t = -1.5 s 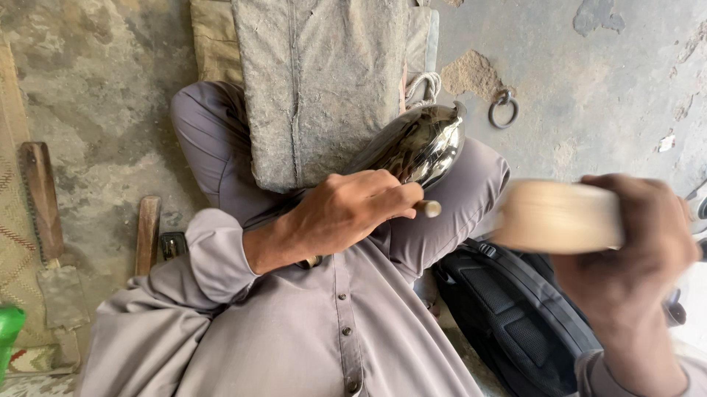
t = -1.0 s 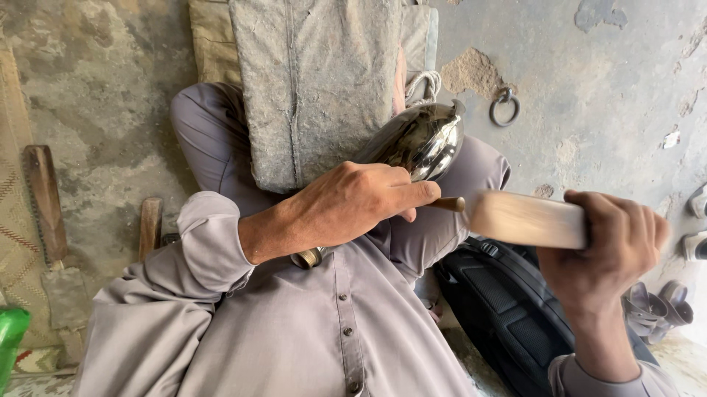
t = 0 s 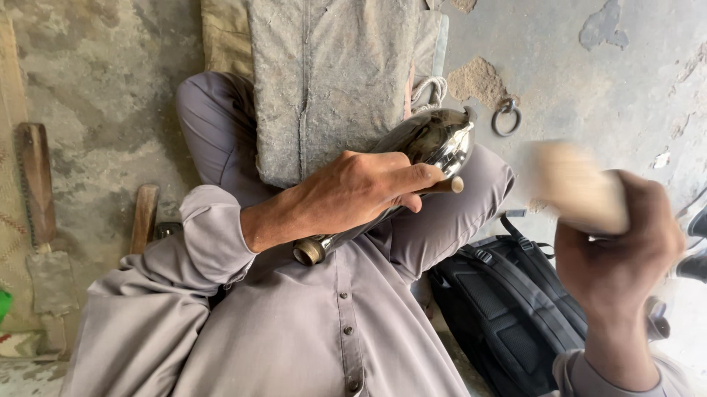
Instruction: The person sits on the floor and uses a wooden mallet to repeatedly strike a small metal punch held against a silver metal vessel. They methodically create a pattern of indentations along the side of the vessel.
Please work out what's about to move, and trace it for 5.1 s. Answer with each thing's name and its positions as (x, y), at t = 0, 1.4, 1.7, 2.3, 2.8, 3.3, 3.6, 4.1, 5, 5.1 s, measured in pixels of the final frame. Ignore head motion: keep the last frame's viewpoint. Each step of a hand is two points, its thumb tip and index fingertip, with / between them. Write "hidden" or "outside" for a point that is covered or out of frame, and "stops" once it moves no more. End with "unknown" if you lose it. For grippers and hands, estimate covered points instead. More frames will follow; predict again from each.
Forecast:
wooden mallet: (591, 198) (563, 216) (568, 236) (544, 224) (553, 205) (602, 186) (541, 183) (520, 197) (594, 234) (546, 231)
small metal punch: (440, 185) (404, 201) (447, 211) (440, 212) (426, 180) (435, 184) (406, 182) (420, 193) (444, 213) (442, 216)
left hand: (424, 206)/(451, 173) (405, 216)/(406, 194) (418, 212)/(444, 194) (417, 213)/(439, 197) (417, 207)/(431, 174) (421, 206)/(445, 174) (411, 204)/(415, 165) (390, 210)/(381, 191) (413, 210)/(437, 197) (410, 212)/(433, 200)
right hand: (570, 200)/(584, 184) (576, 203)/(581, 190) (555, 219)/(575, 209) (546, 231)/(562, 212) (577, 208)/(572, 186) (576, 202)/(584, 181) (564, 192)/(579, 162) (546, 179)/(543, 158) (543, 223)/(561, 208) (543, 218)/(557, 212)

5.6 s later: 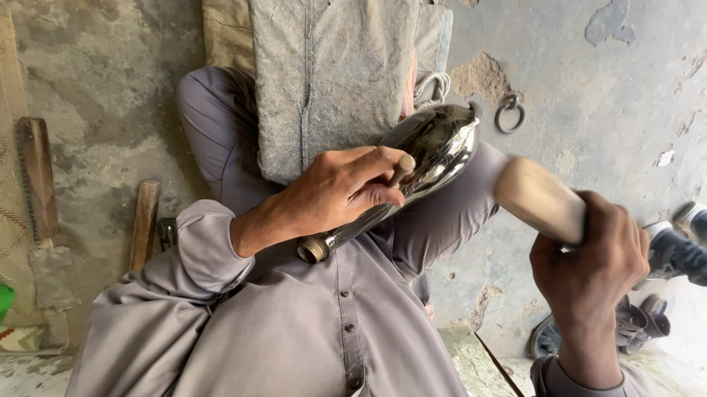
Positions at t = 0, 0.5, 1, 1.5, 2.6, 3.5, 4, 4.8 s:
wooden mallet: (558, 212) (614, 198) (531, 172) (506, 206) (612, 230) (560, 200) (593, 183) (501, 202)
small metal punch: (399, 173) (430, 186) (393, 183) hidden (438, 214) (425, 194) (412, 191) (401, 203)
left hand: (403, 204)/(409, 169) (414, 211)/(436, 174) (398, 207)/(389, 177) (380, 217)/(368, 197) (410, 211)/(426, 199) (410, 213)/(428, 184) (406, 210)/(414, 178) (376, 211)/(365, 195)
right hand: (566, 214)/(578, 205) (569, 201)/(579, 181) (562, 170)/(561, 154) (529, 189)/(534, 180) (539, 219)/(553, 212) (564, 213)/(573, 195) (540, 196)/(562, 174) (522, 178)/(531, 175)

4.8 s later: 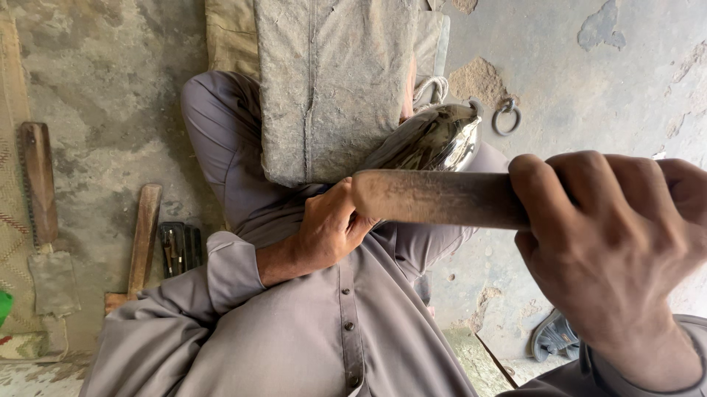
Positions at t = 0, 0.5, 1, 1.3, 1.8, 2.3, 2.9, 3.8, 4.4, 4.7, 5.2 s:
wooden mallet: (503, 201) (541, 221) (609, 231) (581, 239) (536, 219) (561, 195) (532, 184) (539, 211) (579, 227) (599, 236) (539, 211)
small metal punch: (404, 203) (398, 210) (439, 216) (440, 221) (388, 173) (423, 195) (402, 188) (382, 222) (436, 218) (425, 225) (411, 200)
left hand: (379, 212)/(368, 196) (398, 224)/(398, 203) (413, 217)/(429, 204) (408, 222)/(424, 208) (394, 203)/(396, 165) (409, 217)/(429, 186) (401, 213)/(401, 181) (396, 229)/(390, 211) (408, 214)/(432, 204) (397, 221)/(420, 212) (401, 223)/(415, 190)
right hand: (523, 177)/(532, 175) (539, 202)/(563, 191) (540, 227)/(560, 213) (531, 216)/(545, 210) (530, 230)/(551, 215) (553, 215)/(567, 196) (545, 185)/(556, 163) (530, 196)/(543, 184) (524, 223)/(548, 208) (527, 225)/(569, 216) (560, 209)/(551, 199)

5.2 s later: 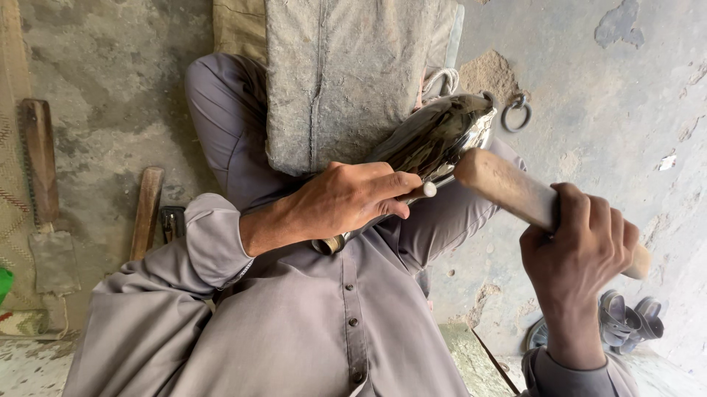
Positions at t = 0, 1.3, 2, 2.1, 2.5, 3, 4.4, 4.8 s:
wooden mallet: (547, 210) (517, 210) (517, 191) (491, 199) (484, 200) (501, 199) (549, 163) (543, 179)
small metal punch: (418, 193) hidden (409, 259) (409, 247) (401, 228) (363, 208) (376, 195) (372, 192)
left hand: (406, 217)/(423, 183) (381, 216)/(371, 202) (403, 266)/(405, 248) (405, 260)/(406, 241) (400, 244)/(401, 223) (393, 216)/(384, 199) (391, 210)/(382, 187) (390, 209)/(377, 191)
right hand: (569, 208)/(561, 198) (521, 185)/(525, 175) (471, 207)/(494, 198) (454, 209)/(468, 201) (452, 206)/(465, 199) (462, 210)/(472, 198) (536, 202)/(575, 169) (565, 193)/(576, 157)

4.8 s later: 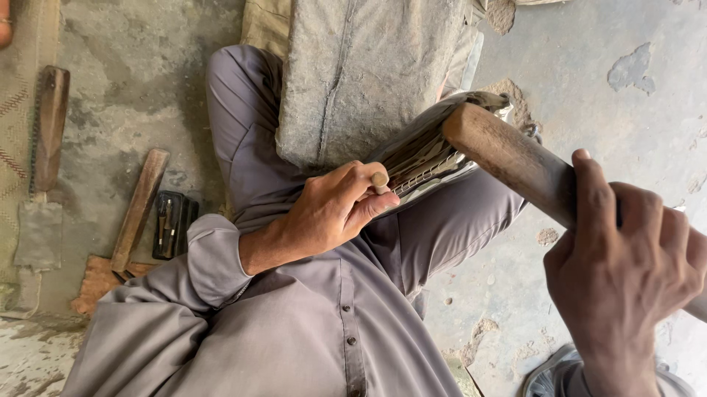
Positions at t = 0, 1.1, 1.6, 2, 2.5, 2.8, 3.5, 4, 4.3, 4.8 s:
wooden mallet: (558, 190) (532, 238) (550, 224) (616, 215) (528, 172) (520, 133) (519, 200) (592, 214) (513, 232) (545, 221)
small metal punch: (379, 183) (432, 211) (419, 181) (432, 191) (419, 175) (388, 168) (410, 191) (424, 206) (431, 213) (402, 172)
left hand: (396, 202)/(384, 182) (403, 203)/(446, 196) (409, 209)/(428, 171) (412, 205)/(445, 177) (408, 202)/(421, 162) (395, 193)/(387, 160) (387, 206)/(376, 193) (406, 211)/(425, 192) (407, 202)/(442, 190) (401, 200)/(410, 162)
right hand: (580, 206)/(595, 167) (532, 251)/(559, 232) (568, 224)/(574, 198) (555, 231)/(596, 195) (553, 194)/(560, 148) (536, 176)/(548, 120) (535, 181)/(530, 145) (558, 223)/(596, 194) (522, 231)/(534, 210) (560, 239)/(575, 219)

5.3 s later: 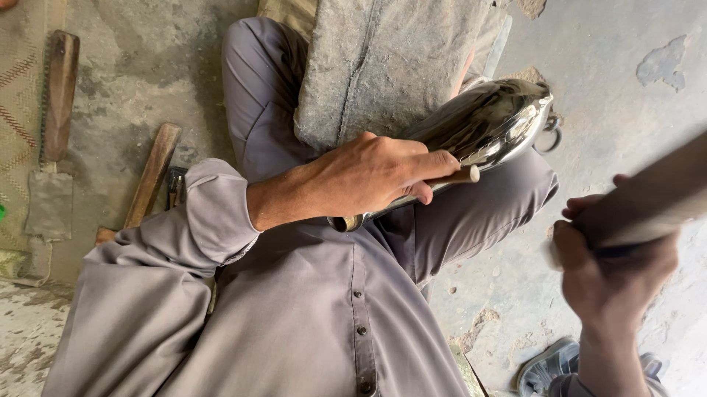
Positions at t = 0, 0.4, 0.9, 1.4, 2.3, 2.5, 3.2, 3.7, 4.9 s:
wooden mallet: (638, 206) (608, 161) (540, 168) (534, 191) (579, 229) (560, 233) (554, 214) (552, 205) (534, 187)
small metal punch: (455, 176) (445, 164) (409, 166) (425, 181) (455, 207) (453, 207) (427, 166) (442, 186) (385, 179)
left hand: (433, 191)/(464, 165) (428, 190)/(440, 154) (413, 193)/(407, 164) (405, 204)/(398, 190) (424, 199)/(448, 192) (423, 199)/(448, 190) (415, 195)/(432, 152) (419, 200)/(449, 169) (396, 202)/(387, 179)
right hand: (573, 223)/(605, 190) (569, 203)/(598, 167) (583, 179)/(579, 147) (572, 175)/(563, 164) (539, 228)/(560, 218) (529, 239)/(559, 221) (579, 233)/(586, 212) (564, 205)/(569, 179) (558, 203)/(570, 162)

